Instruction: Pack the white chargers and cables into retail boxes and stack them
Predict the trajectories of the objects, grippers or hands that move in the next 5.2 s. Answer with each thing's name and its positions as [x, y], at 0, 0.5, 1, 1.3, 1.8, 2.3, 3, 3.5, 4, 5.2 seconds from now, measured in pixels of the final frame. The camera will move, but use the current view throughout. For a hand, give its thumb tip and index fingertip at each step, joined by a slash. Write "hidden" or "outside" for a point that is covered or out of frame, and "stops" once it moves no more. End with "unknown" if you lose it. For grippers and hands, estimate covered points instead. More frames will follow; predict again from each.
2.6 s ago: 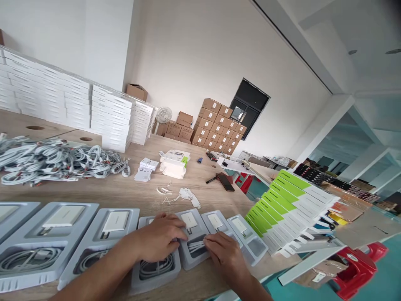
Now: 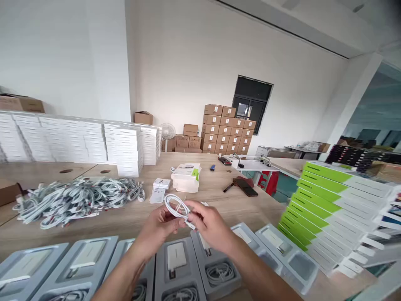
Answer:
coiled white cable: [177, 207] [185, 218] [186, 214] [187, 219] [186, 216] [187, 211] [182, 224] [185, 216] [184, 217] [260, 266]
left hand: [186, 217]/[184, 213] [176, 209]/[184, 220] [180, 211]/[182, 221] [185, 213]/[183, 229] [184, 209]/[182, 225] [184, 214]/[180, 228] [184, 218]/[186, 226] [182, 215]/[188, 219] [184, 214]/[190, 219] [200, 271]/[206, 246]
right hand: [193, 219]/[184, 207] [201, 213]/[192, 212] [204, 209]/[197, 210] [203, 211]/[200, 214] [196, 209]/[195, 215] [200, 217]/[199, 198] [194, 218]/[189, 218] [194, 214]/[194, 220] [191, 215]/[192, 207] [285, 277]/[265, 261]

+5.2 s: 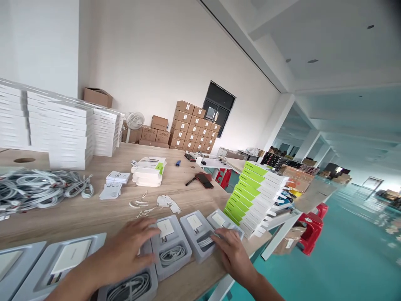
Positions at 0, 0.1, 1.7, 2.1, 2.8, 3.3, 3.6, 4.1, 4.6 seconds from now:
left hand: [152, 257]/[162, 234] [151, 281]/[166, 242] [163, 272]/[165, 256] [163, 269]/[169, 255] [157, 275]/[168, 256] [163, 274]/[170, 257] [168, 290]/[171, 261] [111, 191]/[108, 193] [74, 172]/[71, 169]
right hand: [222, 246]/[210, 237] [221, 250]/[209, 240] [214, 252]/[208, 239] [216, 248]/[211, 239] [217, 248]/[210, 237] [216, 249]/[208, 239] [213, 252]/[207, 241] [212, 250]/[209, 238] [217, 248]/[210, 238]

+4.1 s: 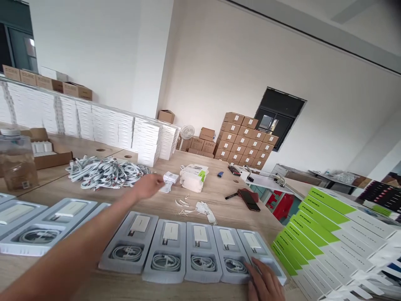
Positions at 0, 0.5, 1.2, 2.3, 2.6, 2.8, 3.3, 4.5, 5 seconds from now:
coiled white cable: hidden hidden [135, 152] [198, 212] [194, 212] [187, 209] [189, 211] [186, 208] [186, 208]
left hand: [167, 184]/[165, 185] [150, 167]/[149, 165] [141, 152]/[138, 154] unknown
right hand: [250, 282]/[247, 265] [255, 281]/[248, 265] [251, 284]/[246, 268] [207, 207]/[202, 203] [205, 206]/[207, 194] [202, 208]/[200, 201] [198, 209]/[197, 215] [199, 209]/[195, 204] [196, 211]/[194, 215]

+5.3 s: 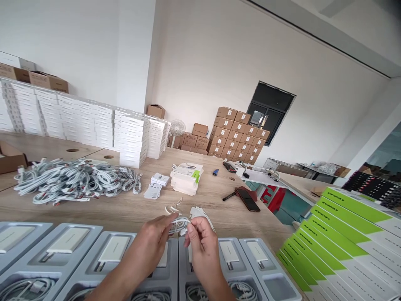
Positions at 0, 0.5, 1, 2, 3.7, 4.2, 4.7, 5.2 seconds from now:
coiled white cable: [179, 226] [179, 227] [177, 228] [270, 283] [276, 285] stops
white and green retail box: hidden hidden hidden hidden hidden hidden [187, 171] [196, 170]
left hand: [172, 223]/[182, 217] [174, 222]/[183, 216] [179, 222]/[186, 216] [193, 283]/[204, 275] [195, 279]/[204, 277] [195, 277]/[207, 278] [181, 246]/[190, 245] [195, 185]/[196, 180]
right hand: [190, 225]/[188, 232] [190, 222]/[188, 230] [189, 225]/[185, 220] [278, 290]/[269, 278] unknown

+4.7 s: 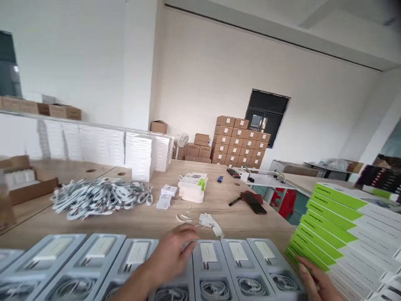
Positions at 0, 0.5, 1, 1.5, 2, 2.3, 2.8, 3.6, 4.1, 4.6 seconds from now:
white and green retail box: [194, 180] [202, 179] [193, 177] [201, 201] [194, 199] [199, 209] [183, 245] [191, 255] [185, 253] [187, 268]
left hand: [194, 243]/[202, 243] [202, 193]/[202, 188] [186, 192]/[195, 186] [188, 221]/[176, 192] [185, 214]/[188, 209] [188, 222]/[193, 218] [181, 230]/[188, 219] [184, 244]/[188, 234] [183, 246]/[189, 238] [187, 261]/[200, 241]
right hand: [301, 270]/[297, 259] [288, 266]/[285, 253] [286, 270]/[281, 257] [207, 208]/[203, 204] [206, 212]/[200, 208] [213, 208]/[207, 206] [199, 227]/[199, 209] [201, 251]/[200, 243] [199, 234]/[200, 235] [215, 231]/[220, 228]

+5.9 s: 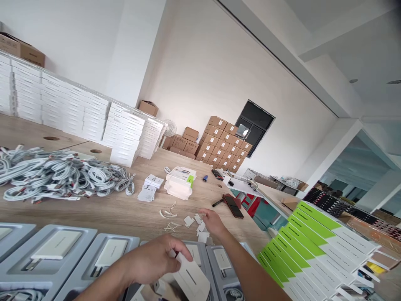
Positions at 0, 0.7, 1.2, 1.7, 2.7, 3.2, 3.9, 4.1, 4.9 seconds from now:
white and green retail box: [175, 286] [176, 283] [176, 283] [176, 283] [176, 283] [176, 283] [176, 283] [176, 283] [169, 272]
bunch of white hang tabs: [199, 222] [181, 208] [184, 204] [194, 204] [205, 217] stops
small white hang tab: hidden [188, 226] [189, 224] [188, 240] [187, 253] [182, 239] [181, 243] [181, 238] [181, 232]
left hand: [181, 268]/[190, 263] [188, 236]/[187, 257] [187, 230]/[185, 255] [191, 239]/[189, 265] [187, 243]/[172, 252] [185, 234]/[175, 249] [181, 238]/[172, 251] [176, 234]/[165, 243] [177, 231]/[174, 237]
right hand: [201, 216]/[198, 212] [192, 213]/[191, 205] [193, 212]/[194, 208] [197, 211]/[197, 211] [185, 239]/[181, 238] [185, 231]/[179, 231] [185, 236]/[179, 244] [194, 224]/[189, 225] [189, 229]/[185, 228]

